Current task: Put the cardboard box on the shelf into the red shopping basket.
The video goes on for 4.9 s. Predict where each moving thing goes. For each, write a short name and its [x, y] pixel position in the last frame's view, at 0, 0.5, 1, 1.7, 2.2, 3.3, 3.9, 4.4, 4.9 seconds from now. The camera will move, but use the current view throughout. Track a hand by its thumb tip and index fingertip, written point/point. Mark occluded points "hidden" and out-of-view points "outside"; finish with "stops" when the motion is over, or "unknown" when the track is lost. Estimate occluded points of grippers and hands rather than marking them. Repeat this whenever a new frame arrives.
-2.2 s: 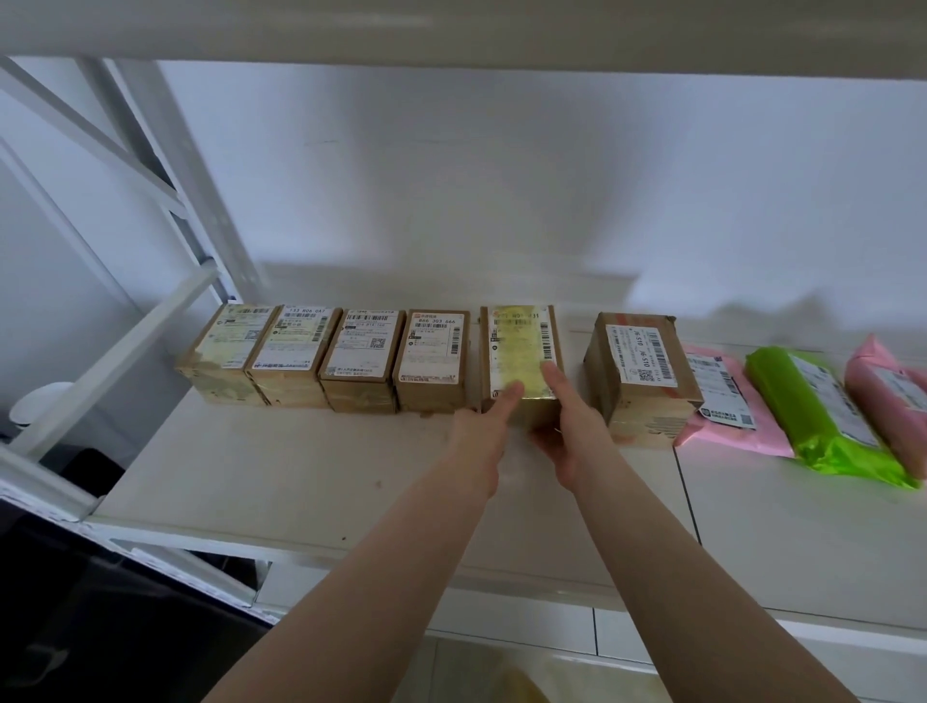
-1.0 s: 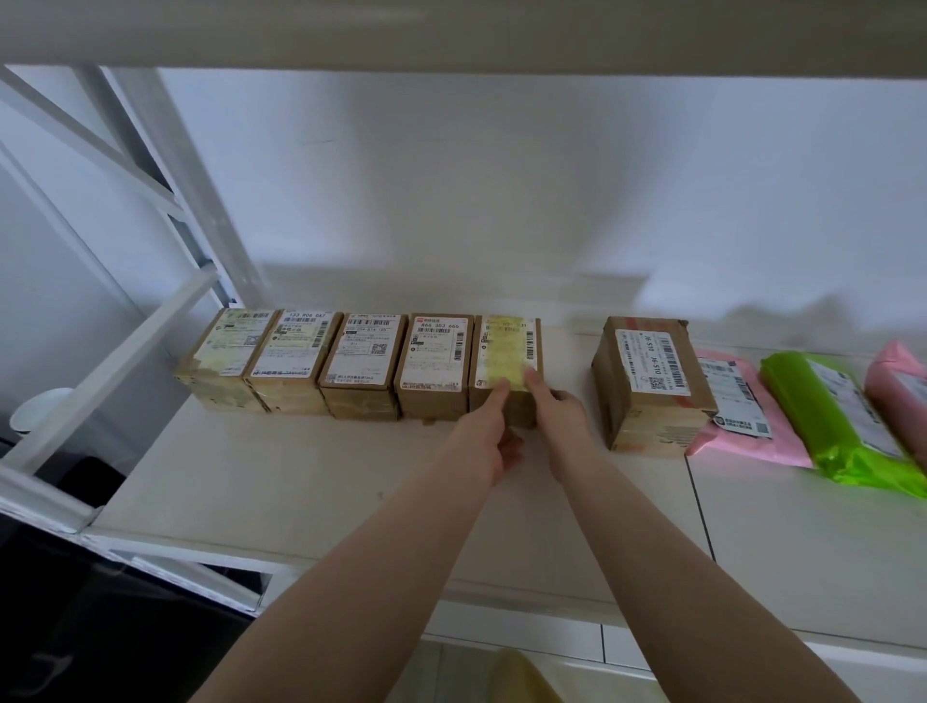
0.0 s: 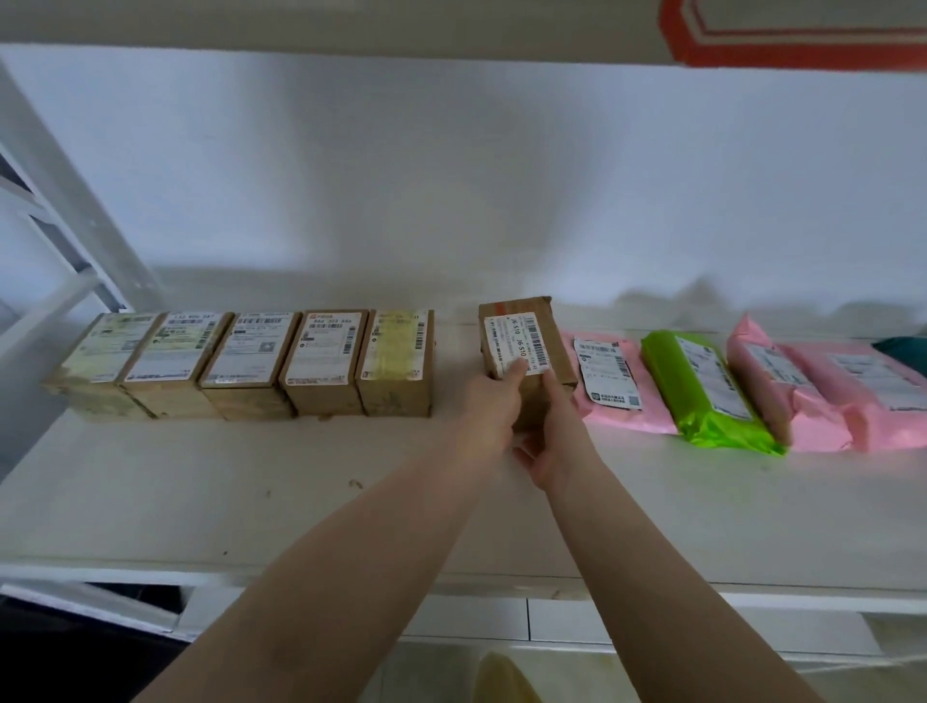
brown cardboard box labeled J6-510: [524, 355] [514, 344] [467, 406] outside outside outside outside outside outside
left hand: [524, 360]/[513, 368] [491, 356]/[480, 377] [432, 424]/[424, 401] outside/[618, 670] outside outside outside outside outside
right hand: [534, 366]/[535, 381] [550, 355]/[549, 357] [521, 408]/[505, 410] outside unknown

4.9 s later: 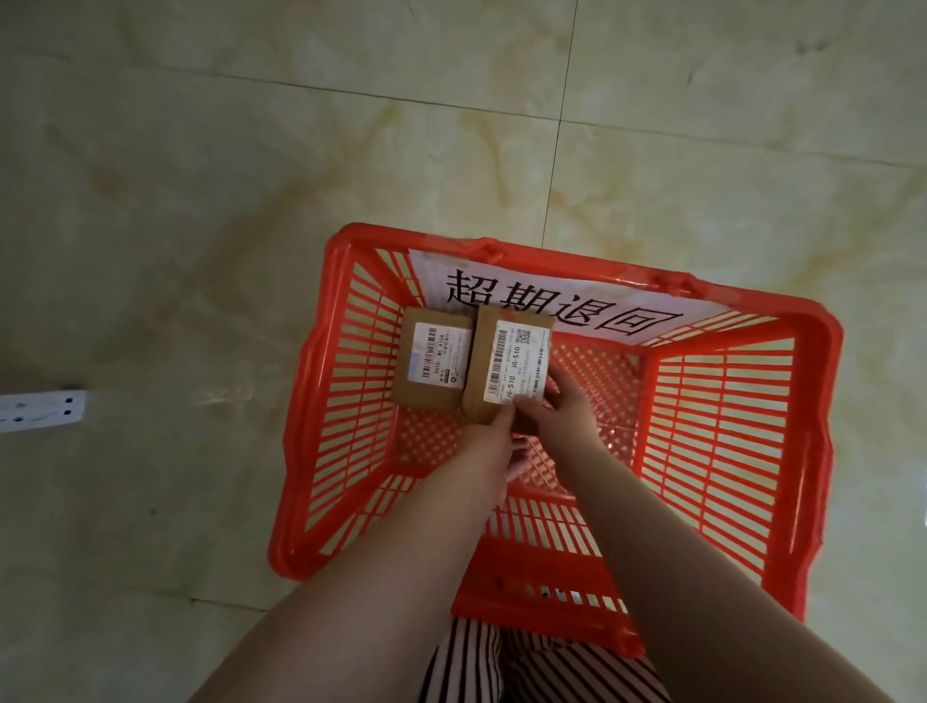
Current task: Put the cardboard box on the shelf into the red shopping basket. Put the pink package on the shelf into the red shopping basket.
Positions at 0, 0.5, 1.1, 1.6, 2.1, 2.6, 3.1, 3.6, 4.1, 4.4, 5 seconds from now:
brown cardboard box labeled J6-510: [508, 364] [503, 355] [501, 332] [489, 344] hidden hidden hidden hidden hidden hidden hidden
left hand: [516, 404]/[520, 420] [491, 386]/[488, 392] [488, 359]/[488, 375] [411, 368]/[412, 379] unknown
right hand: [519, 401]/[537, 363] [519, 384]/[534, 344] [515, 359]/[541, 322] [488, 338]/[479, 354] unknown

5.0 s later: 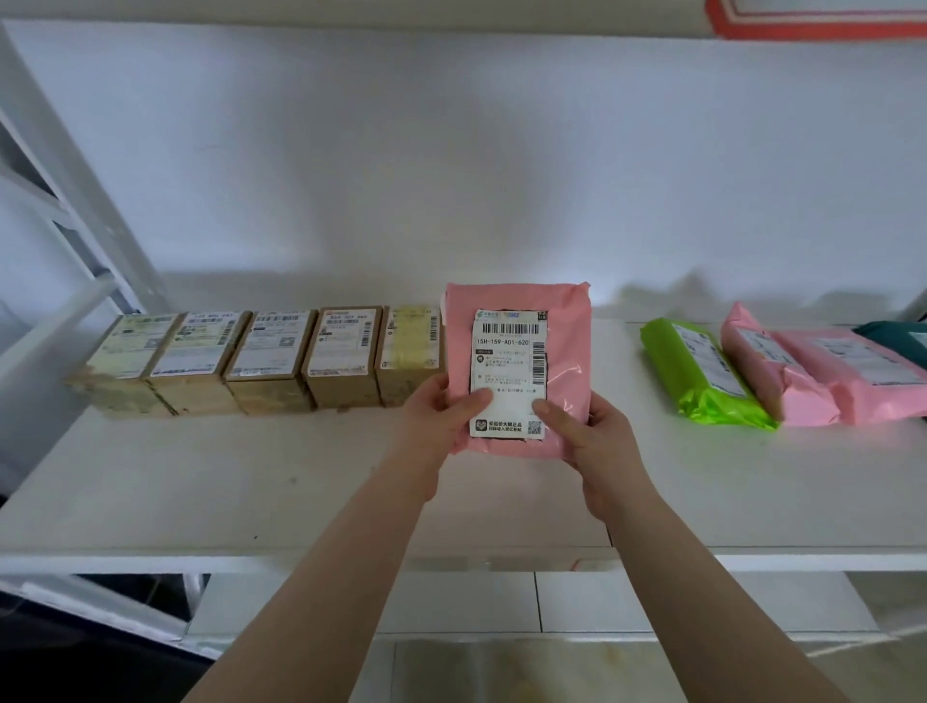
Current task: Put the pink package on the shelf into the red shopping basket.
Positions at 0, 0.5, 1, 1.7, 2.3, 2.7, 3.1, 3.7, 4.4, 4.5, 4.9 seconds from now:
flat pink package: [517, 368] [536, 359] [539, 355] [498, 378] [497, 377] [489, 377] stops
lime green package: [701, 373] [701, 373] [701, 373] [701, 373] [701, 373] [701, 373] [701, 373] [697, 374] [617, 348] stops
left hand: [489, 394]/[477, 382] [520, 394]/[505, 373] [525, 384]/[508, 367] [478, 400]/[477, 420] [478, 396]/[474, 421] [524, 396]/[519, 425] [675, 373]/[661, 400] [715, 374]/[665, 390] [622, 383]/[596, 368] [620, 389]/[597, 370] [624, 388]/[615, 368]
right hand: [534, 406]/[538, 391] [561, 401]/[564, 379] [568, 390]/[566, 373] [530, 387]/[533, 392] [528, 387]/[544, 384] [601, 386]/[599, 420] [716, 388]/[713, 413] [727, 389]/[716, 403] [693, 360]/[679, 365] [685, 365]/[670, 363] [673, 378]/[665, 360]

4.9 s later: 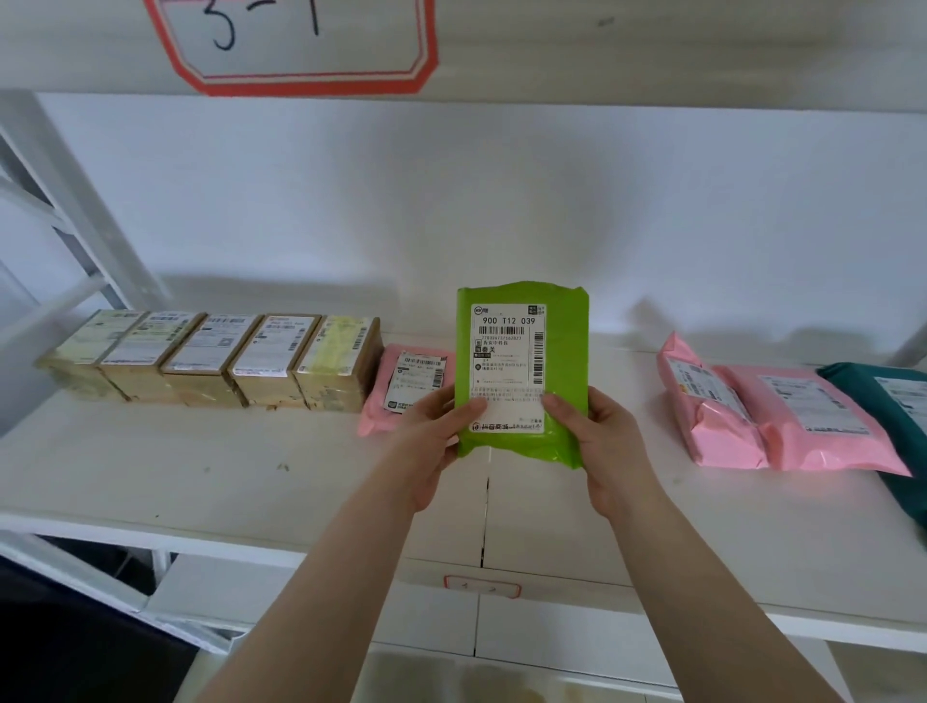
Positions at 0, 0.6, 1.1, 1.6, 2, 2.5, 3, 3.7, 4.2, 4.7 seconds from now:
lime green package: [521, 373] [510, 366] [514, 365] [514, 382] [507, 395] [545, 488] outside hidden hidden outside
left hand: [485, 406]/[484, 387] [471, 401]/[463, 378] [477, 395]/[469, 375] [478, 408]/[472, 397] [465, 425]/[461, 404] [485, 515]/[493, 493] outside unknown
right hand: [543, 401]/[544, 383] [529, 400]/[531, 377] [532, 394]/[533, 377] [533, 408]/[534, 393] [527, 425]/[529, 410] [556, 538]/[558, 516] outside unknown

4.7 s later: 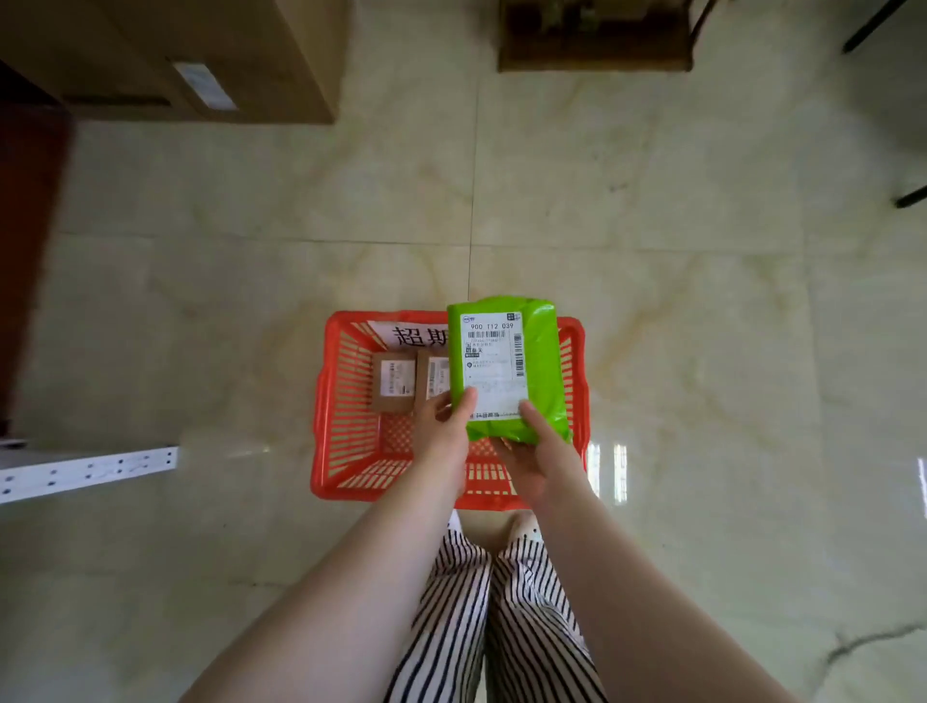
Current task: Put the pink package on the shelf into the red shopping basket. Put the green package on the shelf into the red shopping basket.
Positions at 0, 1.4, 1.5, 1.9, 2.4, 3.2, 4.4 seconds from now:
lime green package: [507, 368] [512, 408] [512, 408] [512, 408] [512, 408] hidden hidden
left hand: [474, 388]/[467, 393] [491, 414]/[489, 437] [479, 412]/[486, 428] [180, 616]/[189, 588] unknown
right hand: [510, 410]/[510, 409] [514, 422]/[510, 427] [516, 420]/[510, 418] [299, 520]/[305, 500] unknown

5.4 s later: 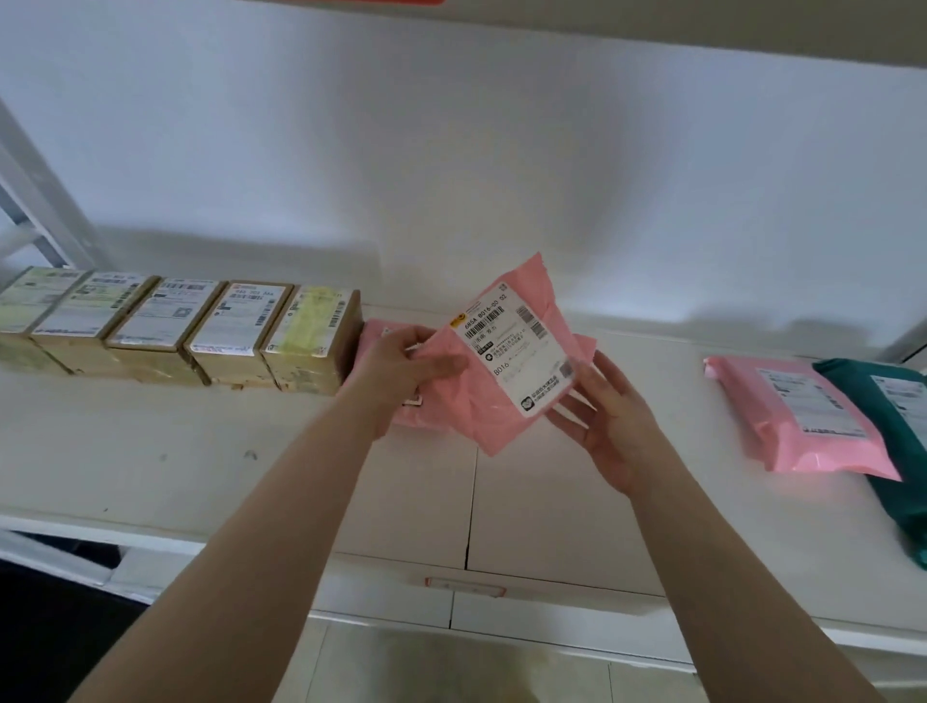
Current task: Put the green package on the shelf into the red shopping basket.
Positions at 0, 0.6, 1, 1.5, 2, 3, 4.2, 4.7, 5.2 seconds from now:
crumpled pink package: [504, 355] [513, 369] [512, 371] [524, 385] [514, 380] [505, 375] [515, 381] stops
plump pink package: [801, 416] [801, 416] [801, 416] [801, 416] [801, 416] [801, 416] [789, 413] [765, 413] [722, 389]
left hand: [464, 366]/[453, 348] [473, 339]/[463, 340] [475, 342]/[465, 347] [475, 406]/[471, 404] [491, 407]/[500, 424] [503, 395]/[534, 445] [807, 403]/[766, 428] [776, 420]/[753, 429] [721, 405]/[701, 401]
right hand: [571, 364]/[578, 351] [555, 390]/[546, 381] [554, 389]/[546, 379] [556, 370]/[552, 381] [543, 378]/[545, 366] [532, 374]/[530, 387] [858, 438]/[832, 452] [859, 429]/[835, 446] [816, 404]/[785, 413]

